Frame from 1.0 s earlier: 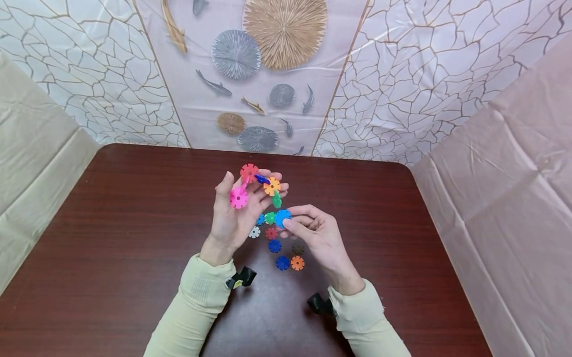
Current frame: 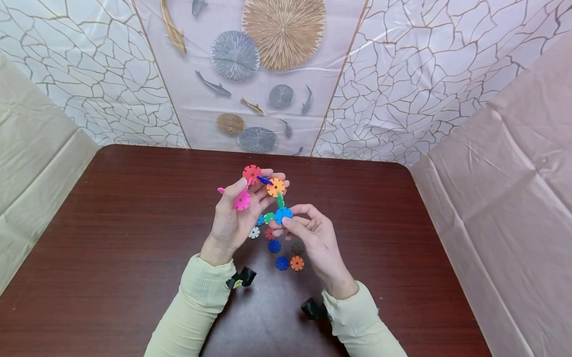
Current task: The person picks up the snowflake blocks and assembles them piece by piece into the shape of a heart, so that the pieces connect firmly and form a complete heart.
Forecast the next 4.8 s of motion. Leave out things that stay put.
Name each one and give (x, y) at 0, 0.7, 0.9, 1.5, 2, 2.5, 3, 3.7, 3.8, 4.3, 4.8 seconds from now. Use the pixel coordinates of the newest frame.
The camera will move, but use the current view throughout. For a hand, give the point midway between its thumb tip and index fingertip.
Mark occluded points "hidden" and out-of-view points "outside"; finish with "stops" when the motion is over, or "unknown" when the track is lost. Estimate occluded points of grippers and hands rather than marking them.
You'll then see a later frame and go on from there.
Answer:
multicolored snowflake block assembly: (263, 180) (263, 181) (262, 181) (265, 183) (267, 185) (267, 179) (282, 167) (281, 167) (273, 171) (257, 177) (253, 175)
light blue snowflake block: (283, 216) (284, 214) (282, 215) (286, 214) (286, 214) (284, 210) (295, 202) (296, 201) (289, 205) (273, 211) (269, 206)
left hand: (266, 175) (272, 178) (272, 181) (275, 181) (277, 185) (272, 178) (271, 174) (266, 172) (267, 172) (264, 171) (259, 170)
right hand: (291, 215) (290, 213) (289, 214) (292, 214) (292, 212) (293, 210) (302, 204) (303, 203) (297, 206) (285, 227) (304, 247)

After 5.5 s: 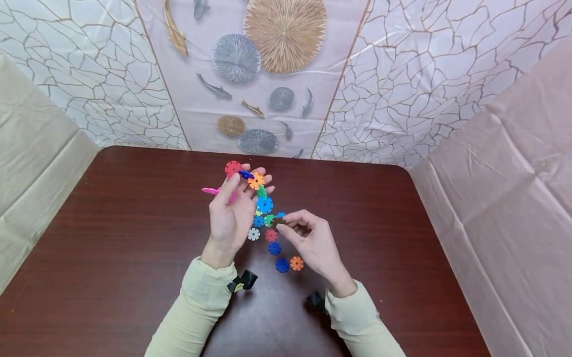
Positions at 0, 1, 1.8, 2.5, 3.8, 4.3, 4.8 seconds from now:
brown snowflake block: (276, 223) (273, 219) (276, 219) (279, 212) (267, 217) stops
orange snowflake block: (297, 263) hidden hidden hidden (294, 260) (273, 235) (273, 232)
left hand: (251, 171) (253, 173) (264, 177) (266, 173) (270, 176) stops
right hand: (285, 225) (280, 225) (279, 223) (282, 217) (302, 261) (282, 232) (280, 231)

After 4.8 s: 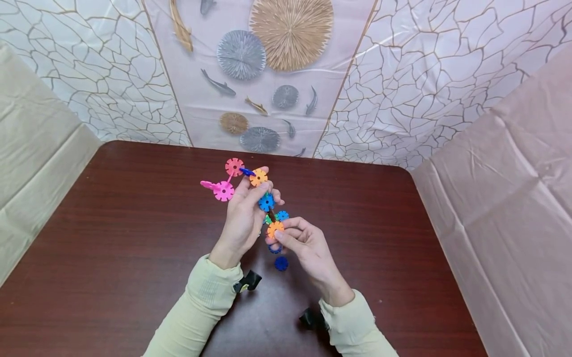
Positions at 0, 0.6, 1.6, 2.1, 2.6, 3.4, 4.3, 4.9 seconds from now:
multicolored snowflake block assembly: (246, 173) (248, 174) (256, 169) (260, 166) (252, 168) (229, 169) (223, 169) (222, 169)
light blue snowflake block: (266, 202) (268, 204) (273, 198) (265, 201) (259, 202) (236, 203) stops
brown snowflake block: (271, 215) (273, 216) (276, 211) (273, 212) (267, 213) (246, 213) stops
orange snowflake block: (275, 230) (276, 228) (278, 223) (276, 223) (272, 224) (255, 222) stops
dark blue snowflake block: (281, 263) (281, 263) (281, 263) (281, 263) (281, 263) (280, 262) (266, 229) (265, 230)
left hand: (274, 176) (276, 177) (279, 176) (267, 174) (257, 170) (237, 172) (231, 173) (231, 174)
right hand: (283, 229) (283, 228) (286, 225) (282, 223) (274, 224) (281, 261) (273, 236) (271, 234)

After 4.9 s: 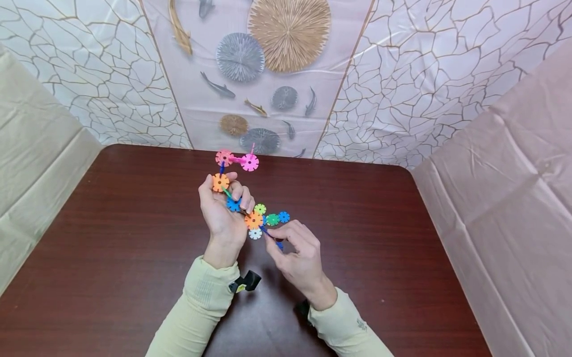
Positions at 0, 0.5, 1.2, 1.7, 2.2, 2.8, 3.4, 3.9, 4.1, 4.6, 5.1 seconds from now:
multicolored snowflake block assembly: (222, 171) (227, 170) (230, 169) (236, 164) (226, 166) (231, 178) (235, 181) (247, 188) (254, 192) stops
light blue snowflake block: (233, 204) (238, 205) (240, 205) (249, 198) (233, 205) (239, 214) (241, 215) (247, 221) (252, 227) stops
brown snowflake block: (244, 212) (248, 214) (250, 215) (257, 210) (240, 218) (246, 226) (246, 226) (249, 233) (253, 237) stops
orange snowflake block: (254, 220) (257, 222) (260, 222) (264, 220) (247, 229) (252, 236) (251, 235) (251, 241) (255, 244) stops
dark blue snowflake block: (265, 231) (267, 232) (269, 231) (272, 230) (254, 241) (258, 248) (257, 247) (254, 253) (257, 256) stops
dark blue snowflake block: (280, 245) (280, 245) (280, 245) (280, 245) (280, 245) (280, 245) (277, 240) (304, 184) (302, 182) (302, 183) (296, 184)
left hand: (231, 175) (236, 176) (238, 178) (246, 167) (245, 164) (254, 172) (260, 175) (273, 186) (280, 190) stops
right hand: (271, 234) (273, 236) (274, 235) (280, 235) (260, 249) (283, 242) (284, 242) (317, 182) (317, 178) (315, 179) (309, 182)

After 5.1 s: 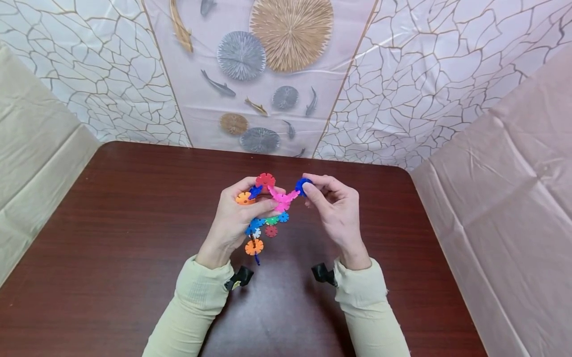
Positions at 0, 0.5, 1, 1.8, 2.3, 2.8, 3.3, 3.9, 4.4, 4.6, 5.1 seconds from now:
multicolored snowflake block assembly: (256, 191) (252, 189) (249, 186) (238, 181) (236, 183) (237, 185) (242, 188) (243, 188) (246, 190) (248, 191) (246, 186)
light blue snowflake block: (253, 227) (249, 225) (247, 223) (240, 220) (241, 220) (240, 222) (242, 226) (244, 227) (248, 229) (250, 230) (241, 226)
dark blue snowflake block: (303, 186) (296, 188) (295, 178) (282, 165) (282, 166) (285, 172) (288, 175) (288, 178) (290, 182) stops
dark red snowflake block: (271, 231) (271, 231) (271, 231) (271, 229) (293, 188) (299, 182) (299, 183) (299, 186) (300, 188) stops
left hand: (282, 192) (278, 190) (273, 187) (263, 178) (263, 179) (263, 177) (264, 174) (271, 180) (273, 187) (275, 187) (269, 181)
right hand: (310, 182) (304, 185) (305, 177) (275, 229) (298, 190) (306, 184) (305, 185) (305, 188) (305, 190) (306, 191) (308, 195)

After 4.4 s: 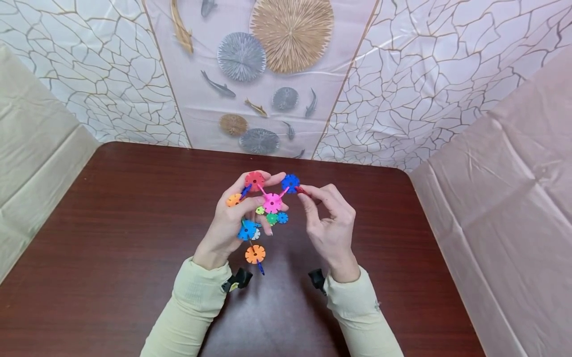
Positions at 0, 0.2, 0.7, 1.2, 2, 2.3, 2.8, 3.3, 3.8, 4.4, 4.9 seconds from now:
multicolored snowflake block assembly: (246, 191) (248, 192) (246, 187) (249, 189) (230, 216) (218, 208) (207, 194) (203, 196) (206, 196) (206, 196) (212, 195)
light blue snowflake block: (248, 230) (250, 231) (241, 227) (240, 227) (235, 255) (211, 248) (202, 236) (197, 237) (201, 239) (201, 238) (206, 237)
brown snowflake block: (251, 243) (253, 244) (243, 241) (242, 241) (243, 268) (213, 263) (206, 252) (200, 253) (204, 255) (204, 254) (209, 254)
orange snowflake block: (255, 254) (257, 255) (246, 253) (244, 253) (248, 277) (216, 274) (210, 266) (204, 266) (206, 268) (207, 268) (212, 267)
dark blue snowflake block: (261, 269) (263, 269) (249, 268) (246, 268) (254, 291) (217, 289) (214, 283) (207, 284) (209, 286) (210, 286) (215, 284)
dark blue snowflake block: (290, 183) (292, 184) (294, 182) (299, 180) (276, 188) (269, 190) (257, 179) (253, 179) (255, 179) (255, 180) (260, 182)
dark red snowflake block: (300, 189) (301, 190) (303, 191) (309, 189) (289, 195) (282, 199) (267, 189) (264, 189) (265, 189) (265, 189) (269, 192)
light blue snowflake block: (282, 218) (282, 218) (282, 218) (282, 218) (282, 218) (282, 218) (282, 218) (282, 216) (281, 205) stops
left hand: (273, 188) (275, 188) (269, 182) (270, 183) (279, 198) (276, 193) (259, 182) (256, 181) (260, 172) (262, 172) (267, 176)
right hand: (305, 192) (306, 192) (308, 196) (315, 192) (296, 199) (287, 204) (294, 190) (286, 217) (288, 202) stops

